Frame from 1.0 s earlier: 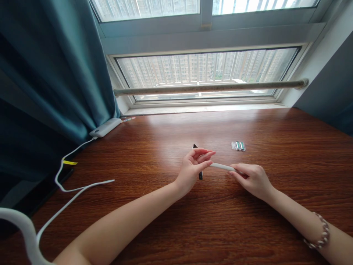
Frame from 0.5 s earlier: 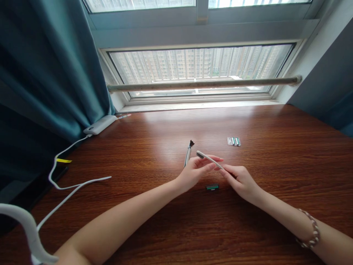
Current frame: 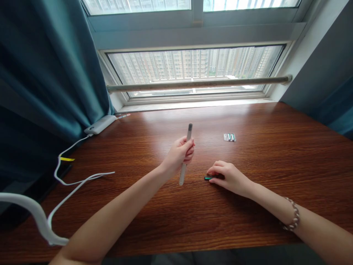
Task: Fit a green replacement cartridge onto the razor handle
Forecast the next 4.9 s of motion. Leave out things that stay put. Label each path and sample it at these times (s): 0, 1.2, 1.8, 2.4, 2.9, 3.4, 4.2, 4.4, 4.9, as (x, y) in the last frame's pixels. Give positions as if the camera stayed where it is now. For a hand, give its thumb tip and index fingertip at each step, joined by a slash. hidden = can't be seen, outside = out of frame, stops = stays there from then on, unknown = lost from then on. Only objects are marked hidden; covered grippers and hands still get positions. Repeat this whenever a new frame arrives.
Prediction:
white toothbrush with dark bristles: (186, 155) (222, 144) (221, 151) (221, 152) (220, 147) (220, 152) (222, 148) (222, 145) (221, 148)
green razor cartridge: (209, 178) (209, 167) (205, 154) (203, 149) (205, 150) (201, 148) stops
left hand: (196, 139)/(192, 146) (215, 175)/(209, 164) (207, 160)/(204, 151) (206, 157)/(202, 147) (206, 158)/(203, 147) (206, 156)/(204, 145) (206, 155)/(206, 150) (206, 155)/(206, 150) (204, 154)/(205, 147)
right hand: (211, 180)/(208, 177) (223, 156)/(221, 158) (229, 154)/(227, 151) stops

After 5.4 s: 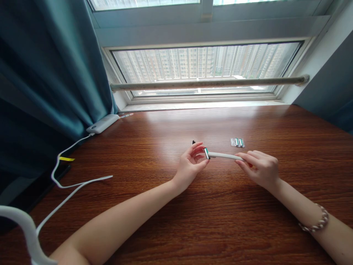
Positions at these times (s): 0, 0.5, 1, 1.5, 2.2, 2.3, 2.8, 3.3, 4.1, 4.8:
green razor cartridge: (207, 153) (211, 157) (210, 158) (211, 160) (210, 157) (209, 158) (209, 158) (207, 156) (214, 168) (209, 156)
left hand: (209, 161)/(203, 144) (213, 166)/(206, 145) (211, 162)/(206, 145) (212, 164)/(212, 156) (212, 163)/(212, 150) (214, 166)/(212, 151) (213, 166)/(209, 152) (212, 165)/(209, 151) (220, 179)/(217, 162) (213, 166)/(212, 150)
right hand: (238, 162)/(236, 157) (238, 160)/(237, 156) (238, 163)/(235, 157) (238, 162)/(236, 157) (237, 161)/(236, 156) (237, 161)/(236, 156) (237, 162)/(236, 158) (237, 157)/(235, 153) (231, 163)/(227, 158) (212, 159)/(208, 161)

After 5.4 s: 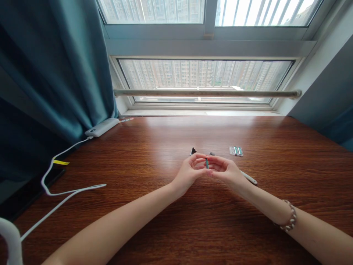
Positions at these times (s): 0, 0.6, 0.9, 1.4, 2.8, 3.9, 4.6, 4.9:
green razor cartridge: (207, 163) (208, 164) (207, 166) (207, 166) (218, 155) (219, 160) stops
silver and black razor handle: (192, 152) (192, 152) (192, 152) (192, 152) (204, 173) (210, 185) stops
left hand: (212, 173)/(209, 160) (205, 160)/(209, 159) (208, 164)/(212, 168) (209, 164)/(213, 170) (208, 164)/(210, 166) (216, 171)/(215, 183) stops
right hand: (209, 175)/(206, 159) (209, 174)/(207, 159) (208, 174)/(206, 159) (207, 176)/(207, 161) (222, 160)/(215, 152) (227, 166)/(212, 158) stops

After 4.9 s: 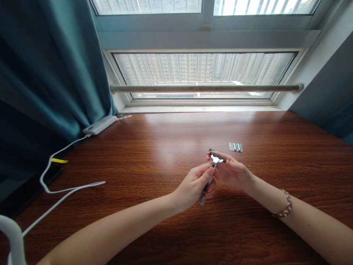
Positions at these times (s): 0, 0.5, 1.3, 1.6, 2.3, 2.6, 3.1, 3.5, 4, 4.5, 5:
green razor cartridge: (218, 157) (219, 157) (219, 158) (218, 159) (219, 159) (220, 160) (220, 161) (210, 153) (204, 152) stops
silver and black razor handle: (208, 183) (208, 183) (207, 184) (206, 184) (207, 184) (207, 184) (206, 183) (201, 176) (197, 175) stops
clear pack of spare cartridges: (236, 147) (236, 147) (236, 147) (236, 147) (236, 147) (236, 147) (236, 147) (236, 147) (254, 143) (301, 146) (305, 148)
left hand: (214, 169)/(214, 179) (214, 169)/(215, 181) (214, 169)/(217, 181) (213, 167)/(217, 179) (212, 168)/(217, 180) (211, 170)/(216, 181) (211, 170)/(213, 183) (201, 158)/(209, 169) (199, 156)/(205, 166) stops
right hand: (227, 163)/(212, 154) (226, 164)/(211, 155) (225, 165)/(212, 154) (223, 165)/(212, 155) (225, 164)/(215, 154) (224, 172)/(213, 155) (224, 171)/(211, 155) (240, 150)/(237, 132) (253, 149)/(249, 131) (303, 151)/(295, 133) (305, 151)/(298, 136)

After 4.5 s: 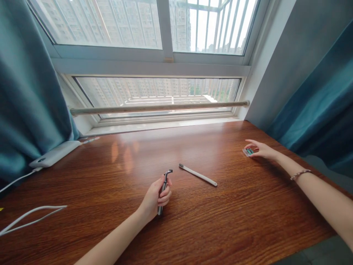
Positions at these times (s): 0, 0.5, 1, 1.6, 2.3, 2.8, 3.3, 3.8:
white toothbrush with dark bristles: (198, 175) (198, 175) (197, 177) (245, 163) (250, 161) stops
green razor cartridge: (170, 171) (170, 173) (167, 172) (167, 172) (169, 172) (181, 168) (181, 168) (231, 151)
silver and black razor handle: (163, 193) (164, 195) (162, 196) (162, 196) (162, 195) (182, 195) (189, 192) (239, 164)
left hand: (165, 176)/(171, 184) (164, 177)/(170, 186) (163, 178)/(168, 186) (163, 178)/(169, 187) (163, 178)/(170, 186) (181, 176)/(184, 182) (184, 177)/(191, 180) (182, 193)/(183, 181)
right hand: (251, 156)/(246, 141) (251, 156)/(246, 144) (209, 184)/(211, 185) (252, 172)/(254, 175) (256, 170)/(260, 172) (192, 204)/(193, 205) (188, 202)/(186, 201) (240, 166)/(241, 163)

